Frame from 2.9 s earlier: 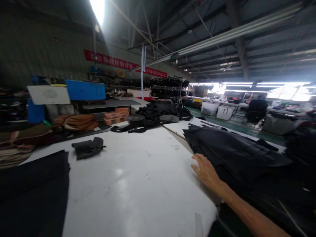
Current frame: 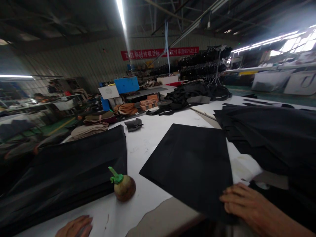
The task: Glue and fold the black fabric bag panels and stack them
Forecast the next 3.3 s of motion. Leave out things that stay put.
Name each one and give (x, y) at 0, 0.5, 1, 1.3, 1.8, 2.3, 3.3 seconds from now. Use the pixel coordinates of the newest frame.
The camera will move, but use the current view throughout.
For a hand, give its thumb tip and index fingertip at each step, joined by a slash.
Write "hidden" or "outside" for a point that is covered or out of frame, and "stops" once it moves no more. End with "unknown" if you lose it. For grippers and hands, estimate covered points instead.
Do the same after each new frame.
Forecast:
black fabric bag panel: (193, 165) (189, 151) (192, 155) (192, 154) (192, 156) (191, 162) (187, 163)
right hand: (232, 214)/(220, 216) (234, 172)/(226, 175) (248, 174)/(234, 171) (254, 173)/(237, 170) (213, 189)/(201, 188) (214, 195)/(203, 192) (199, 170)/(195, 164)

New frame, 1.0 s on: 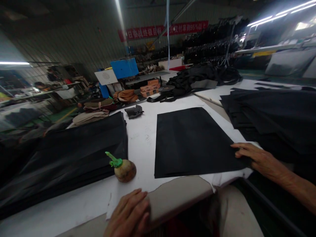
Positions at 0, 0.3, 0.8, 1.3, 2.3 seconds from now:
black fabric bag panel: (193, 142) (193, 140) (193, 142) (192, 148) (187, 149)
left hand: (142, 218)/(149, 204) (169, 190)/(168, 172) (167, 192)/(166, 179) (117, 198)/(111, 199) (132, 174)/(116, 164)
right hand: (251, 160)/(236, 158) (258, 159)/(239, 156) (213, 174)/(200, 173) (214, 179)/(202, 177) (200, 156)/(196, 150)

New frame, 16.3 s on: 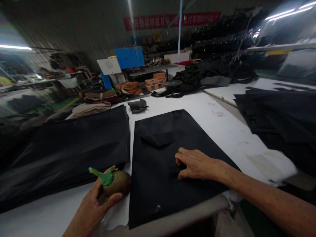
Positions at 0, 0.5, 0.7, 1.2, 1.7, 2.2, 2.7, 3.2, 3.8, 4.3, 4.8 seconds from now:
black fabric bag panel: (170, 161) (173, 157) (174, 156) (178, 157) stops
black fabric strip: (180, 140) (202, 136) (211, 135) (216, 138) (216, 145) (215, 144) (210, 145) (209, 145) (209, 145) (208, 146) (204, 145)
right hand: (180, 178)/(180, 167) (214, 156)/(215, 157) (223, 158)/(223, 158) (237, 161)/(227, 158) (240, 162)/(233, 163) (239, 164)/(233, 163) (229, 172)/(228, 163) (229, 172)/(227, 163) (231, 174)/(228, 164) (236, 183)/(228, 165) (237, 181)/(227, 169)

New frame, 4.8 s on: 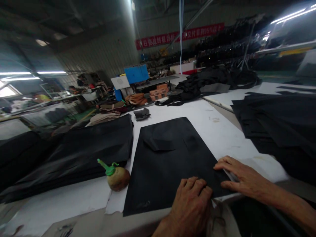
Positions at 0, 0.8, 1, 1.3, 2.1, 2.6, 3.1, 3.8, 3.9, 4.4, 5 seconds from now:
black fabric strip: (156, 145) (156, 145) (156, 145) (156, 145) (150, 151) (146, 167) (143, 169) (142, 169) (142, 169) (141, 169) (144, 166)
left hand: (210, 203)/(214, 193) (210, 202)/(213, 194) (210, 204)/(213, 196) (210, 207)/(210, 195) (113, 208)/(120, 200) (118, 207)/(125, 200) (120, 208)/(127, 198) (122, 212)/(132, 201) (122, 215)/(134, 202) (122, 216)/(136, 205) (123, 215)/(137, 203)
right hand: (222, 183)/(214, 171) (221, 183)/(218, 184) (227, 184)/(219, 184) (199, 154)/(193, 149) (161, 163)/(162, 163) (156, 190)/(149, 191) (153, 198)/(143, 199) (153, 203)/(142, 205) (152, 203)/(142, 205) (148, 205)/(145, 206) (155, 190)/(152, 193)

